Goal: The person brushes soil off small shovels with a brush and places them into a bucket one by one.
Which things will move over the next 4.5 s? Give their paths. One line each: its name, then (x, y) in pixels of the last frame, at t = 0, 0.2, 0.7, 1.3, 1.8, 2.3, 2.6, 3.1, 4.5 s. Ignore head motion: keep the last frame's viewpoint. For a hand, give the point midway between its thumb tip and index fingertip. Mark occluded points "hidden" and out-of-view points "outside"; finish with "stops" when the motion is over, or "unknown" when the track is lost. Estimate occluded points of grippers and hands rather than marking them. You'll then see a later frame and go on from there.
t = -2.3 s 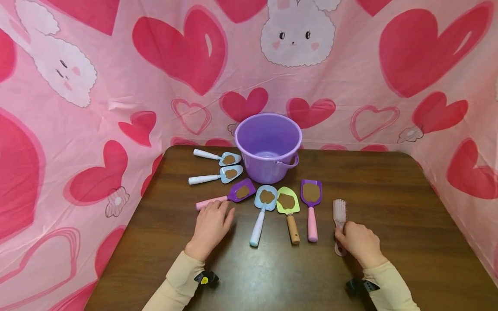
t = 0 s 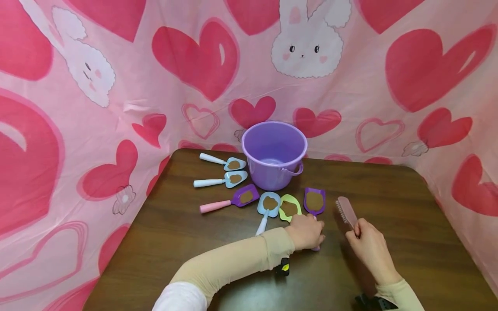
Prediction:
pink scrub brush: (350, 218) (352, 220) (352, 220) (339, 218) (315, 219) (319, 214) (320, 212) (324, 210) (322, 207)
purple shovel with pink handle: (314, 214) (314, 215) (309, 209) (301, 211) (299, 215) (300, 212) stops
left hand: (324, 235) (326, 237) (311, 220) (293, 218) (291, 222) (295, 219) stops
right hand: (358, 237) (360, 239) (361, 239) (345, 229) (320, 227) (324, 223) (326, 221) (329, 218) (327, 215)

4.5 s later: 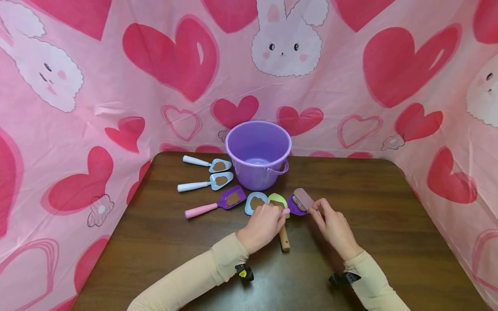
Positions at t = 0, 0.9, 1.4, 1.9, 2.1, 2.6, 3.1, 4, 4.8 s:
pink scrub brush: (308, 205) (305, 206) (317, 195) (308, 204) (318, 200) (308, 208) (323, 204) (315, 216) (311, 215)
right hand: (314, 212) (311, 214) (322, 204) (315, 213) (321, 208) (315, 217) (330, 211) (319, 224) (310, 222)

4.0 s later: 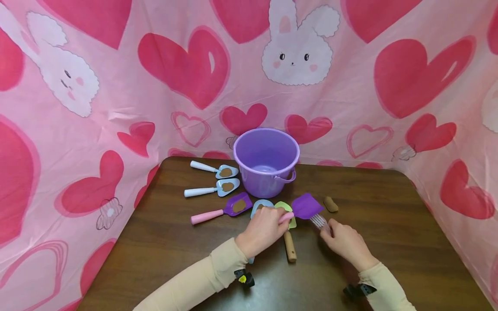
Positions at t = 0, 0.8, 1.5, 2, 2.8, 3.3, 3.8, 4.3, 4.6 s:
pink scrub brush: (323, 226) (319, 226) (318, 223) (320, 224) (323, 224) (315, 227) (329, 216) (325, 222) (325, 222)
right hand: (327, 235) (317, 233) (318, 232) (321, 231) (322, 233) (316, 235) (330, 230) (325, 233) (324, 233)

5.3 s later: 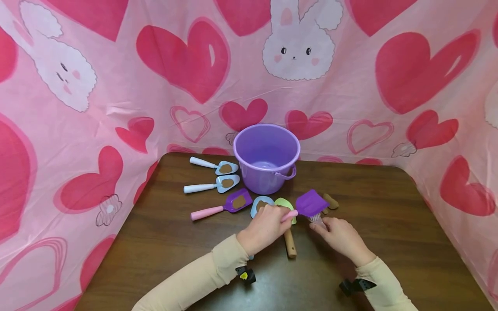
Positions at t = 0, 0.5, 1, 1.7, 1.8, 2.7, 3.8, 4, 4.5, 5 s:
pink scrub brush: (319, 222) (332, 207) (338, 208) (335, 213) (335, 213) (335, 212) (329, 217) (329, 219) stops
purple shovel with pink handle: (296, 213) (290, 210) (273, 169) (259, 158) (259, 158) hidden (255, 164) stops
left hand: (290, 223) (284, 218) (263, 180) (259, 152) (259, 151) (256, 156) (287, 230) (295, 239) (294, 249) (286, 241)
right hand: (320, 230) (334, 223) (340, 222) (339, 229) (339, 229) (339, 229) (332, 233) (332, 234) stops

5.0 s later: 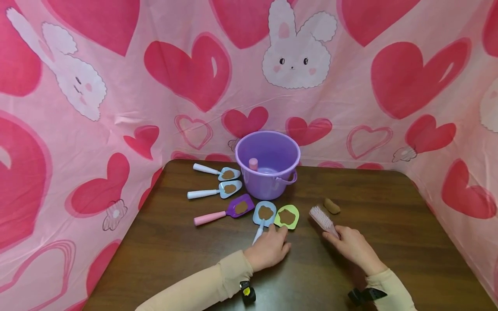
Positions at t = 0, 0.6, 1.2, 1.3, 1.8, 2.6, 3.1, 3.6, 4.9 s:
pink scrub brush: (326, 224) (326, 222) (316, 218) (311, 219) (303, 221) (308, 215) (312, 214) (306, 216) (319, 208)
green shovel with wooden handle: (282, 230) (283, 224) (284, 216) (284, 216) (286, 218) stops
left hand: (287, 245) (279, 232) (280, 224) (280, 225) (282, 226) stops
right hand: (330, 241) (330, 237) (328, 227) (324, 230) (312, 233) (318, 230) (321, 227) (317, 229) (327, 222)

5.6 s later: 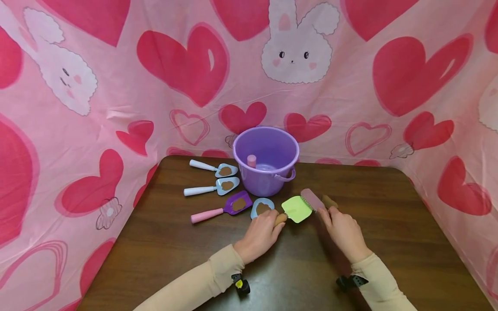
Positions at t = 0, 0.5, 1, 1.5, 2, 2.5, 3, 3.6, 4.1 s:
pink scrub brush: (316, 205) (311, 209) (321, 202) (321, 211) (308, 222) (316, 219) (305, 224) (320, 218) (316, 222)
right hand: (326, 219) (320, 223) (328, 216) (325, 222) (309, 233) (317, 230) (308, 234) (318, 229) (316, 231)

